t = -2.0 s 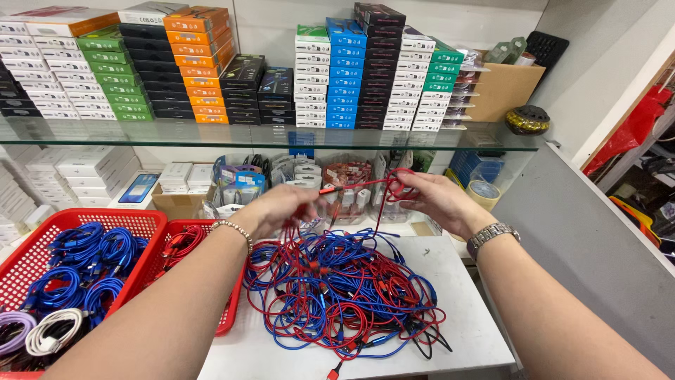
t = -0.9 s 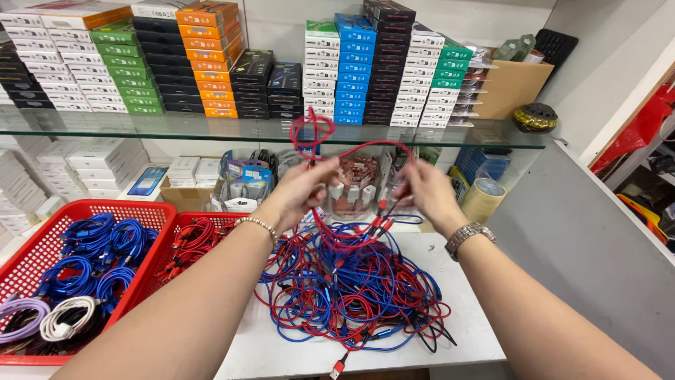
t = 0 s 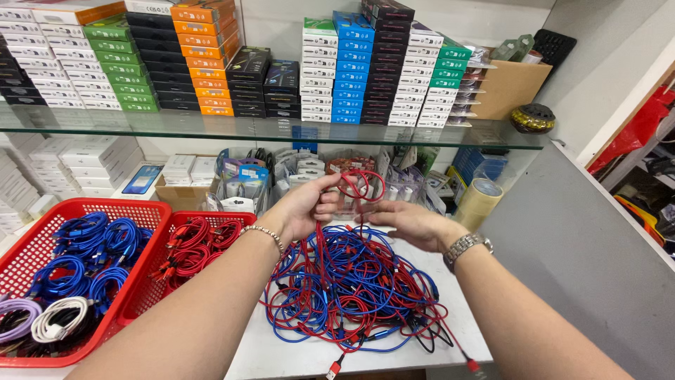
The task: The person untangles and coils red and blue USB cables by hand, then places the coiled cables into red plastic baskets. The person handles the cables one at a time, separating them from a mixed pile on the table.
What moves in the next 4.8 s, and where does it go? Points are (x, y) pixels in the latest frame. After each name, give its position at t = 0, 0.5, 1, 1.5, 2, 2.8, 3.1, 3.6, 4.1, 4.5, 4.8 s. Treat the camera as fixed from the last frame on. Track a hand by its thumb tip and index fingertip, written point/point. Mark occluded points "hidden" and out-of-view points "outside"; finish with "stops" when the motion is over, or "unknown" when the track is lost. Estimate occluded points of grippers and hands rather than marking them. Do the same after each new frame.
red USB cable: (354, 195) (360, 200) (350, 189) (361, 199) (342, 203) (345, 184) (354, 177) (339, 170) (340, 175) (339, 177) (320, 182)
left hand: (336, 177)/(354, 180) (326, 186)/(343, 191) (324, 167)/(338, 171) (334, 192)/(344, 203) (335, 176)/(344, 186) (323, 171)/(333, 182) (335, 188)/(338, 205) (317, 131)/(333, 129) (319, 177)/(322, 200) (332, 144)/(347, 150) (329, 161)/(337, 159)
right hand: (373, 218)/(361, 212) (410, 216)/(415, 217) (359, 210)/(351, 202) (401, 162)/(390, 176) (347, 192)/(344, 186) (379, 215)/(388, 183) (381, 170)/(377, 180) (371, 205)/(367, 210) (374, 164)/(369, 179) (376, 211)/(371, 219) (328, 247)/(312, 268)

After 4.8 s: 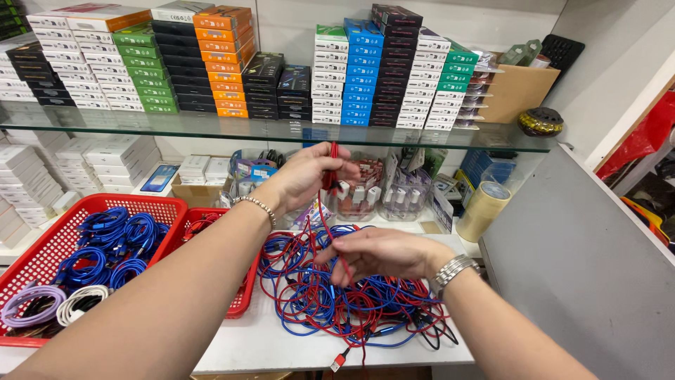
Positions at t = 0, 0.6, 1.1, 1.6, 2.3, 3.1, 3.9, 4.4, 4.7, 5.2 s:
red USB cable: (330, 177) (361, 169) (351, 203) (344, 193) (336, 171) (346, 176) (359, 209) (316, 210) (248, 226) (170, 274)
left hand: (339, 158)/(347, 156) (354, 137)/(371, 142) (359, 181)/(361, 202) (355, 178)/(342, 190) (353, 173)/(343, 181) (346, 159)/(353, 166) (361, 193)/(365, 201) (315, 213)/(308, 199) (242, 236)/(242, 230) (173, 287)/(170, 281)
right hand: (338, 239)/(321, 259) (371, 212)/(363, 216) (403, 180)/(397, 190) (370, 200)/(357, 211) (347, 226)/(335, 234) (348, 208)/(344, 208) (360, 203)/(360, 204) (334, 213)/(334, 207) (272, 226)/(273, 224) (209, 278)/(207, 276)

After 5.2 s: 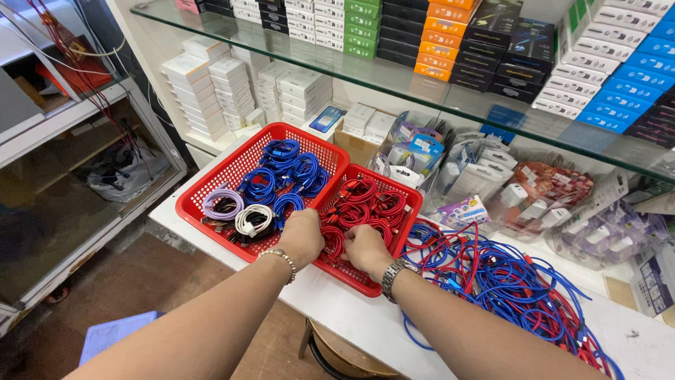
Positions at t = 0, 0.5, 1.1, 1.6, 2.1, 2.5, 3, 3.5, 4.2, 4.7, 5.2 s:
red USB cable: (332, 241) (363, 258) (363, 258) (363, 258) (363, 258) (363, 258) (363, 258) (363, 258) hidden hidden hidden
blue USB cable: hidden hidden (512, 271) (598, 271) (640, 291) (603, 228) (622, 211) (621, 243) (580, 239) (620, 268) (606, 196)
left hand: (317, 238)/(316, 231) (370, 208)/(361, 205) (505, 250)/(497, 249) (539, 241)/(536, 238) (586, 212)/(569, 245) (606, 233)/(612, 234) (485, 239)/(488, 241) (609, 271)/(609, 273) (563, 217)/(569, 217) (604, 267)/(594, 265) (531, 202)/(522, 197)
right hand: (348, 243)/(346, 238) (370, 222)/(367, 229) (534, 296)/(526, 280) outside/(660, 237) outside (597, 287)/(579, 273) outside (661, 221)/(631, 227) (616, 243)/(616, 227) (615, 227)/(615, 236) outside/(660, 262)

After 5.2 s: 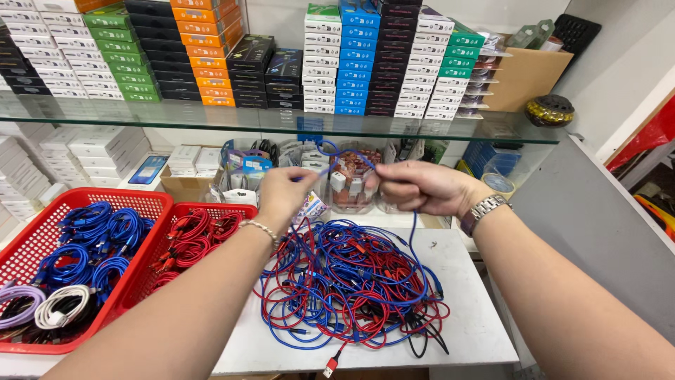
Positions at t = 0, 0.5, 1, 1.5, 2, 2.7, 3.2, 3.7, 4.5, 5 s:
blue USB cable: (346, 156) (353, 154) (372, 183) (332, 138) (378, 155) (371, 181) (381, 215) (366, 202) (320, 179) (369, 180)
left hand: (315, 178)/(311, 178) (307, 181)/(298, 179) (348, 188)/(345, 205) (318, 105)/(325, 119) (336, 157)/(347, 160) (327, 204)/(330, 209) (357, 205)/(361, 214) (354, 199)/(360, 208) (332, 126)/(346, 135) (364, 157)/(377, 171)
right hand: (386, 166)/(378, 187) (422, 150)/(414, 157) (427, 143)/(409, 151) (342, 198)/(357, 185) (477, 149)/(463, 152) (409, 158)/(400, 173) (406, 221)/(402, 189) (387, 204)/(381, 214) (319, 238)/(307, 262) (428, 162)/(423, 172)

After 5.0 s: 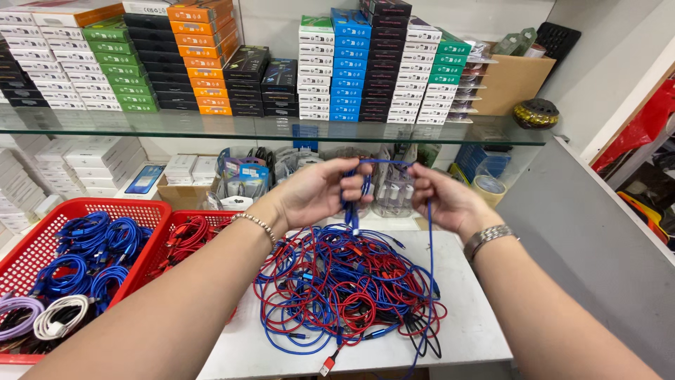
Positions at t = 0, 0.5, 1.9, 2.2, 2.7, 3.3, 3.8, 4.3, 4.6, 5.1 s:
blue USB cable: (361, 182) (334, 193) (343, 171) (334, 199) (360, 163) (323, 226) (339, 201) (332, 217) (333, 225) (350, 229)
left hand: (356, 159)/(368, 173) (346, 171)/(352, 182) (335, 130)/(347, 139) (347, 173)/(351, 190) (348, 122)/(359, 129) (342, 209)/(335, 232) (337, 163)/(341, 174) (339, 191)/(343, 200) (344, 199)/(346, 212) (348, 232)/(356, 216)
right hand: (418, 164)/(413, 173) (366, 190)/(347, 205) (361, 224)/(353, 233) (349, 206)/(330, 220) (379, 182)/(372, 190) (367, 219)/(362, 223) (339, 228)/(336, 228) (341, 202)/(344, 205) (345, 209)/(340, 205) (347, 218)/(343, 220)

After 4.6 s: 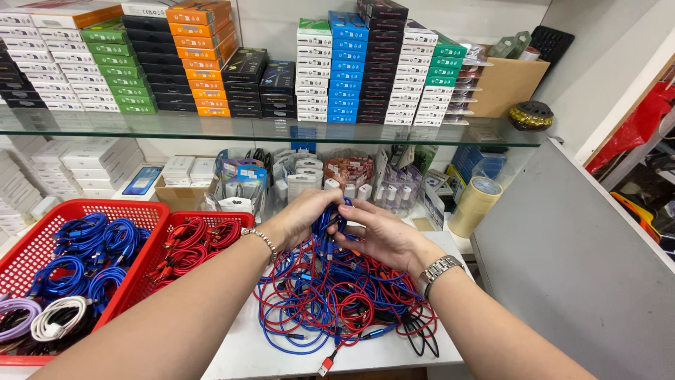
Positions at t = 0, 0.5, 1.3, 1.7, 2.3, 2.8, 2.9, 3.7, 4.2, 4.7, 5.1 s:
blue USB cable: (330, 224) (347, 229) (334, 218) (262, 217) (78, 244) (60, 264) (61, 263) (66, 268) stops
blue USB cable: hidden hidden hidden hidden hidden hidden hidden hidden hidden (367, 255) (374, 219)
left hand: (342, 199)/(343, 211) (345, 232)/(354, 216) (321, 220)/(320, 217) (247, 219)/(248, 217) (59, 253)/(49, 254) (35, 269)/(29, 267) (36, 262)/(27, 262) (236, 202)/(238, 204) (320, 230)/(320, 237) (333, 261)/(323, 262) (347, 292)/(324, 260)
right hand: (342, 208)/(337, 205) (344, 218)/(340, 220) (347, 214)/(342, 216) (277, 213)/(272, 216) (103, 242)/(113, 230) (70, 264)/(88, 250) (67, 263)/(88, 251) (242, 208)/(247, 206) (354, 250)/(352, 247) (383, 273)/(372, 256) (390, 226)/(389, 219)

